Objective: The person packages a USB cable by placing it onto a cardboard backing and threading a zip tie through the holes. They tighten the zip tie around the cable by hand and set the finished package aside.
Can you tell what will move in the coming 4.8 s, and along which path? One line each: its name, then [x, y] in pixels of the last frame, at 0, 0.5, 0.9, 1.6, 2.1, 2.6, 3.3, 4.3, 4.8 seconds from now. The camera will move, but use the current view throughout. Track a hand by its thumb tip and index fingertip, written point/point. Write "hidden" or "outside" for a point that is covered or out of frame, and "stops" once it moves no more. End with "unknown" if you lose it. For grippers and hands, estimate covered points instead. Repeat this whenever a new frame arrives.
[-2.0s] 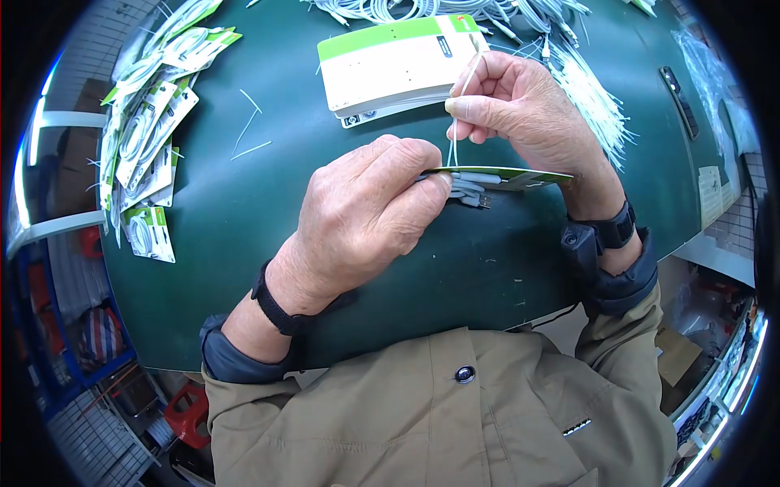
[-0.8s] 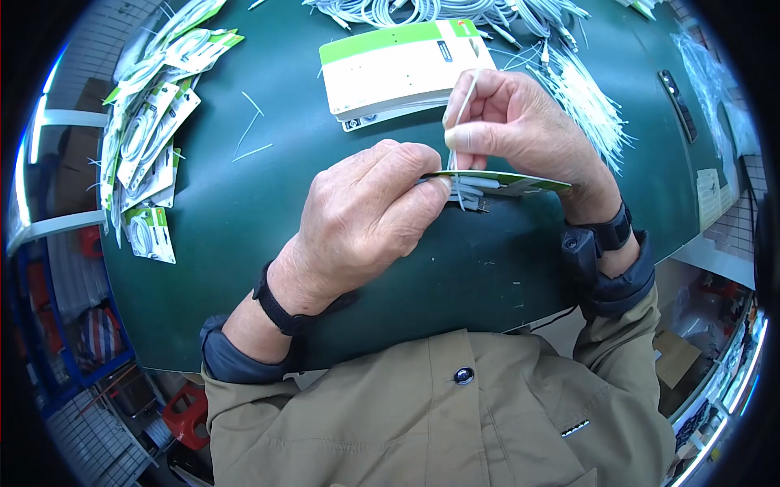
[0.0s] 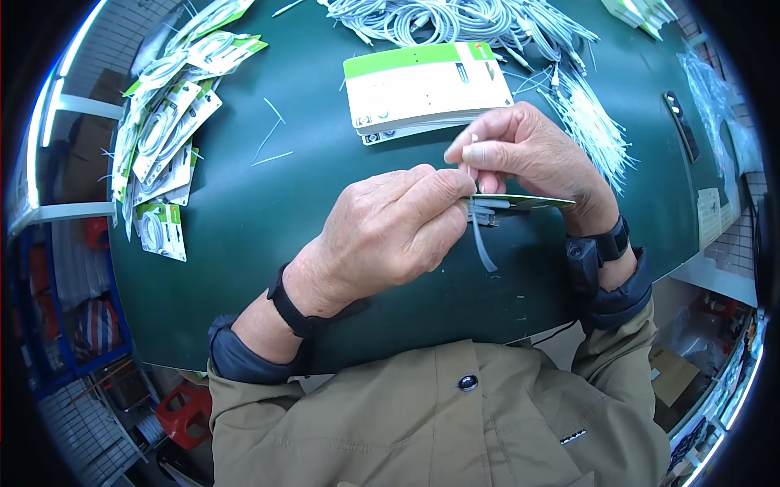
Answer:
green and white cardboard backing card: [509, 202] [504, 203] [463, 200] [440, 209] [437, 215] [439, 215] [437, 217] [443, 224] [445, 226]
coiled white USB cable: [483, 212] [478, 216] [442, 211] [434, 209] [434, 213] [434, 216] [436, 213] [445, 220] [446, 223]
white zip tie: [473, 207] [472, 196] [452, 145] [421, 142] [431, 147] [442, 152] [443, 155] [436, 148] [437, 144]
left hand: [448, 209]/[452, 206] [444, 210]/[448, 207] [422, 196]/[423, 175] [414, 188]/[424, 175] [413, 190]/[425, 178] [415, 193]/[421, 180] [413, 190]/[414, 180] [422, 197]/[427, 186] [423, 200]/[430, 190]
right hand: [467, 164]/[450, 166] [465, 167]/[444, 153] [473, 171]/[468, 127] [451, 192]/[444, 154] [454, 194]/[432, 163] [441, 184]/[435, 160] [433, 165]/[439, 157] [432, 149]/[444, 140] [433, 144]/[440, 134]

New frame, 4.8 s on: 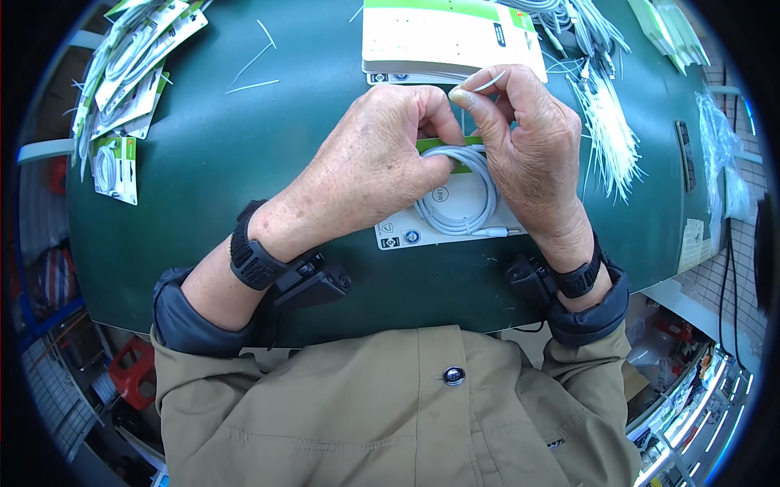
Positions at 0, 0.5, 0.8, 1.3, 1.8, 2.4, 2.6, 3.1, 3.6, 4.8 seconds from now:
green and white cardboard backing card: [453, 194] [451, 190] [447, 184] [447, 181] [445, 178] [442, 180] [441, 178] [440, 176] [445, 180] [441, 200]
coiled white USB cable: [456, 190] [452, 186] [444, 183] [444, 179] [443, 177] [439, 178] [438, 176] [434, 173] [438, 178] [443, 196]
white zip tie: [466, 97] [465, 99] [465, 153] [464, 152] [466, 150] [457, 147] [457, 148] [452, 147] [455, 174] [471, 179]
left hand: [433, 159]/[443, 149] [429, 155]/[439, 143] [436, 148]/[447, 136] [427, 146]/[450, 137] [428, 143]/[446, 135] [423, 145]/[442, 137] [417, 143]/[438, 136] [413, 141]/[436, 132] [416, 146]/[441, 137] [436, 164]/[451, 158]
right hand: [461, 97]/[472, 88] [463, 106]/[464, 88] [462, 158]/[446, 138] [479, 176]/[462, 154] [477, 163]/[472, 151] [465, 166]/[459, 146] [465, 167]/[463, 147] [461, 182]/[452, 160] [467, 211]/[450, 197] [473, 214]/[460, 195]

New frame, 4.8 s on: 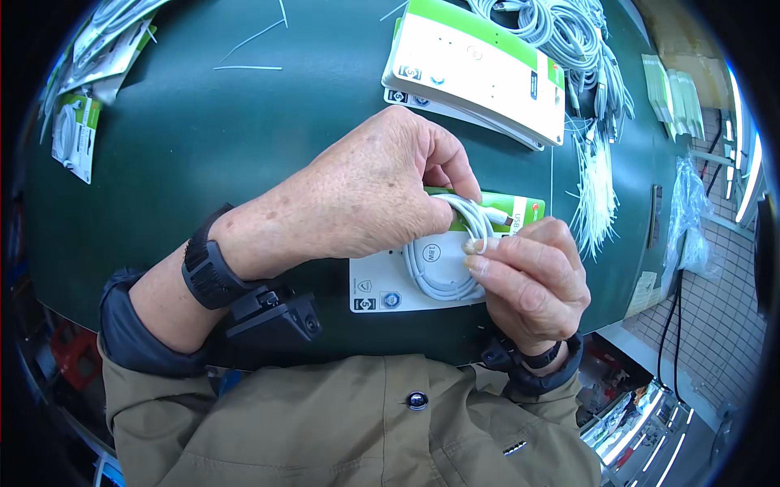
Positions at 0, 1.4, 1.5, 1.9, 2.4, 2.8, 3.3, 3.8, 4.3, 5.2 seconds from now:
green and white cardboard backing card: [444, 252] [435, 249] [437, 250] [446, 255] [452, 258] [453, 255] [480, 249] [506, 249] [506, 266] [511, 280]
coiled white USB cable: [446, 248] [441, 249] [441, 250] [440, 255] [443, 256] [445, 255] [456, 242] [490, 266] [482, 273] [480, 274]
white zip tie: [480, 240] [469, 233] [469, 231] hidden hidden hidden [473, 211] [474, 207] [485, 237] [498, 206]
left hand: [447, 215]/[461, 208] [440, 214]/[455, 210] [441, 215]/[454, 209] [452, 222]/[458, 210] [456, 229]/[468, 216] [451, 225]/[463, 215] [452, 211]/[478, 199] [471, 227]/[522, 210] [457, 234]/[508, 222] [449, 246]/[529, 242]
right hand: [470, 270]/[472, 260] [462, 245]/[462, 245] [462, 241]/[461, 238] [469, 245]/[466, 233] [468, 247]/[468, 248] [479, 253]/[482, 248] [600, 222]/[617, 207] [522, 254]/[498, 180] [494, 299]/[503, 228] [512, 204]/[518, 204]

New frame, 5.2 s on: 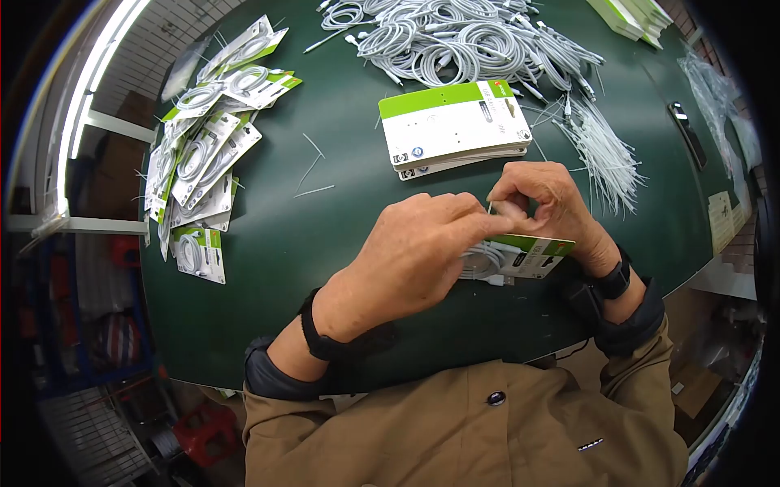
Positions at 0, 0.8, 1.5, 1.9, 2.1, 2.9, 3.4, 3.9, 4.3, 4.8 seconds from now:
green and white cardboard backing card: [509, 257] [522, 253] [460, 147] [450, 151] [461, 157] [460, 158] [473, 146] [479, 149] [470, 156] [474, 156]
coiled white USB cable: [483, 261] [502, 261] [458, 176] [454, 180] [465, 185] [462, 186] [474, 168] [483, 172] stops
left hand: [458, 252]/[503, 224] [479, 263]/[494, 242] [431, 159]/[411, 101] [450, 154]/[452, 123] [453, 155]/[463, 130] [452, 154]/[461, 135] [448, 163]/[441, 117] [477, 233]/[497, 214] [474, 233]/[494, 222] [481, 225]/[498, 219]
right hand: [501, 206]/[503, 203] [500, 206]/[496, 204] [495, 156]/[467, 144] [490, 144]/[465, 143] [504, 145]/[472, 142] [493, 140]/[467, 136] [497, 140]/[475, 131] [508, 143]/[483, 137] [503, 149]/[480, 145] [502, 147]/[480, 144]

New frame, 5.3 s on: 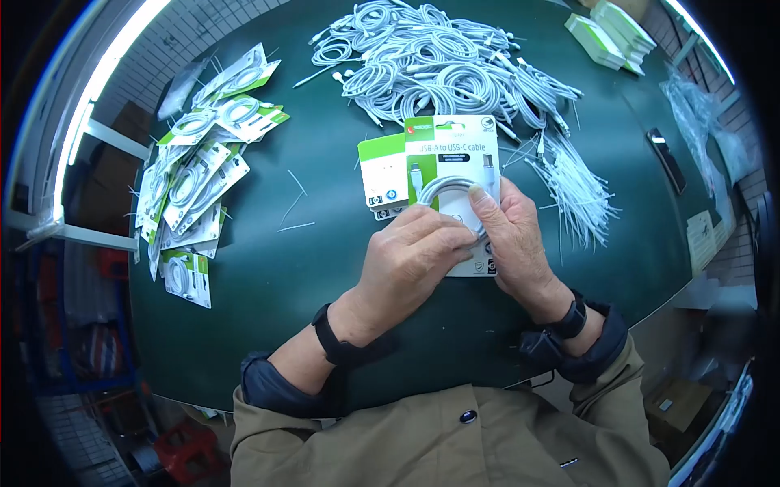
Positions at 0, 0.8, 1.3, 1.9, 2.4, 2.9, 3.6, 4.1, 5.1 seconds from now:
green and white cardboard backing card: [452, 195] [466, 184] [471, 184] [465, 186] [468, 174] [473, 174] [471, 150] [407, 153] [494, 191]
coiled white USB cable: [452, 209] [463, 209] [463, 214] [457, 215] [468, 206] [472, 200] [466, 189] [377, 175] [488, 224]
left hand: [463, 254]/[465, 242] [445, 240]/[442, 216] [449, 201]/[456, 171] [447, 194]/[447, 175] [460, 255]/[469, 231] [468, 241]/[472, 232] [447, 226]/[420, 168] [325, 164]/[322, 144] [438, 204]/[410, 117]
right hand: [474, 186]/[458, 185] [488, 189]/[470, 180] [490, 199]/[478, 175] [484, 196]/[471, 175] [496, 185]/[480, 173] [502, 180]/[483, 174] [504, 182]/[493, 166] [477, 202]/[478, 164] [496, 216]/[512, 187]

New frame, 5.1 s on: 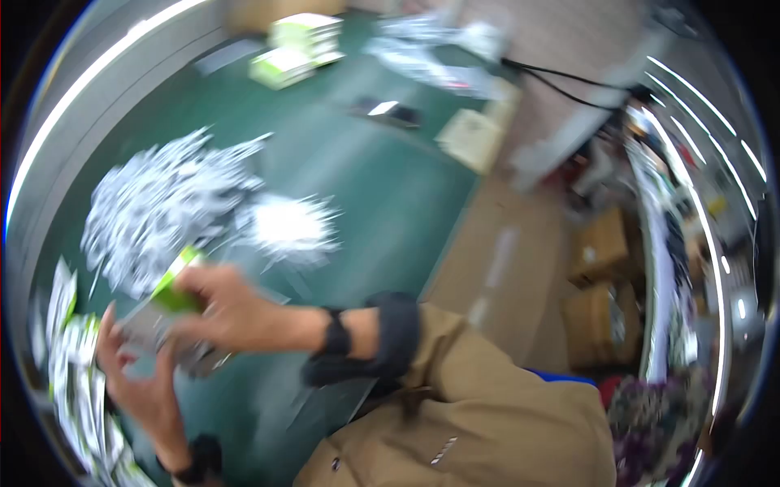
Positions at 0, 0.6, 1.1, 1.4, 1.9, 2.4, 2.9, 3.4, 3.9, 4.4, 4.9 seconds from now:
green and white cardboard backing card: [171, 319] [188, 350] [163, 349] [100, 348] [83, 353] [106, 339] [127, 342] [146, 345] [151, 346] [155, 348] [158, 348]
coiled white USB cable: [183, 341] [194, 352] [172, 354] [111, 350] [89, 351] [110, 335] hidden hidden hidden hidden hidden
white zip tie: hidden hidden hidden [243, 297] [241, 347] [177, 342] [164, 327] [157, 321] [160, 348] [153, 344] [153, 339]
left hand: [164, 346]/[114, 309] [184, 352]/[174, 328] [163, 353]/[149, 338] [108, 363]/[93, 355] [91, 355]/[79, 357] [110, 350]/[101, 340] [131, 349]/[120, 337] [174, 361]/[152, 355] [180, 361]/[161, 364] [184, 362]/[166, 363] [186, 360]/[168, 363]
right hand: [181, 333]/[183, 304] [186, 336]/[185, 314] [183, 298]/[185, 288] [245, 280]/[248, 267] [262, 335]/[266, 328] [186, 306]/[192, 303] [177, 293]/[172, 291] [183, 314]/[174, 305] [185, 352]/[174, 338] [178, 342]/[174, 332] [179, 338]/[175, 331]

